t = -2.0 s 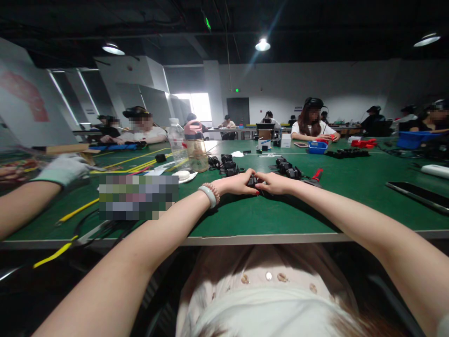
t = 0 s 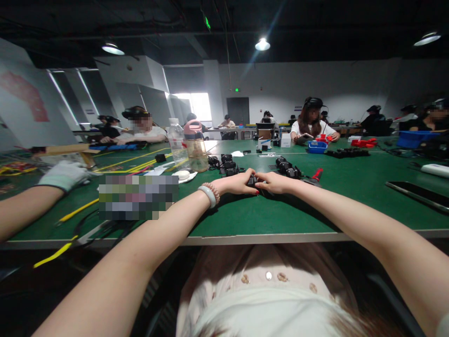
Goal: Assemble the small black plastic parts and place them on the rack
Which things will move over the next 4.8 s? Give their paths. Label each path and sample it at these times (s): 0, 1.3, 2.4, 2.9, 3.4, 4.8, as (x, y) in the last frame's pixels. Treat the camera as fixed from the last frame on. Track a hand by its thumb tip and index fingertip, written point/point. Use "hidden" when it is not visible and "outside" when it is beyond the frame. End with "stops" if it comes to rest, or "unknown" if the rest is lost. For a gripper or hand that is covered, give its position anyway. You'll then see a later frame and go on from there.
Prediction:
small black plastic assembly: (253, 182) (252, 181) (229, 164) (231, 166) (232, 167) (243, 172)
red-handled adjustable wrench: (315, 179) (315, 179) hidden (321, 182) (312, 176) (276, 166)
left hand: (258, 194)/(257, 176) (258, 194)/(257, 175) (231, 146)/(231, 151) unknown
right hand: (257, 186)/(253, 181) (323, 177)/(316, 175) unknown

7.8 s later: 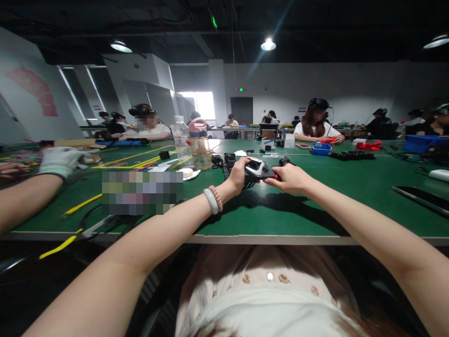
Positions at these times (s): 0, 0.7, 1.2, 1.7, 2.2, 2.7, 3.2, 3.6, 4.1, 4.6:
right hand: (266, 182)/(277, 181) (262, 183)/(273, 186) (261, 184)/(271, 188) stops

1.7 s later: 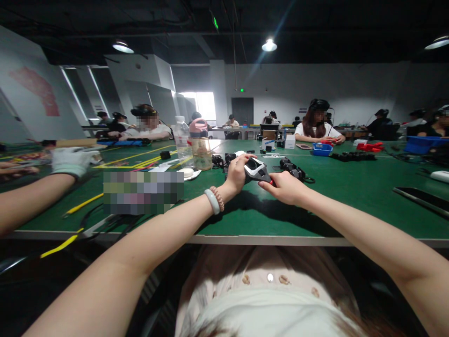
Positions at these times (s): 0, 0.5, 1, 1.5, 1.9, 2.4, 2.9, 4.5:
left hand: (246, 158)/(258, 160) (246, 158)/(257, 160) (247, 160)/(258, 161) (247, 160)/(257, 161) (247, 160)/(257, 162) (247, 160)/(256, 162) (241, 154)/(249, 155) unknown
right hand: (260, 185)/(271, 190) (261, 185)/(270, 190) (261, 185)/(270, 191) (259, 185)/(270, 191) (259, 186)/(270, 192) (259, 185)/(270, 192) (260, 183)/(271, 190) (269, 184)/(277, 180)

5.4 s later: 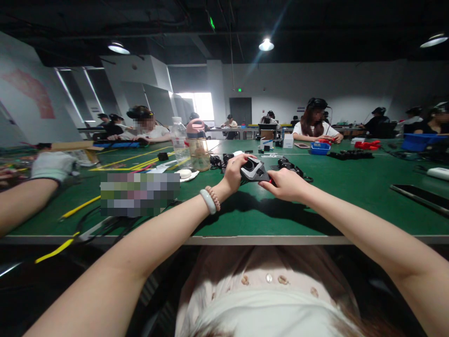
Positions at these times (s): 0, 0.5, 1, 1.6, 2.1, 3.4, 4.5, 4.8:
small black plastic assembly: (247, 168) (247, 168) (247, 168) (248, 169) (249, 169) (248, 172) (253, 176) (253, 176)
left hand: (245, 159)/(256, 161) (244, 159)/(255, 161) (244, 160)/(255, 162) (247, 162)/(256, 163) (246, 160)/(255, 161) (248, 164)/(258, 165) (254, 170)/(261, 171) (254, 170)/(263, 170)
right hand: (261, 185)/(271, 184) (258, 187)/(267, 190) (257, 187)/(267, 194) (258, 196)/(267, 196) (262, 189)/(268, 191) (278, 180)/(278, 179) (276, 185)/(275, 183) (276, 185)/(275, 184)

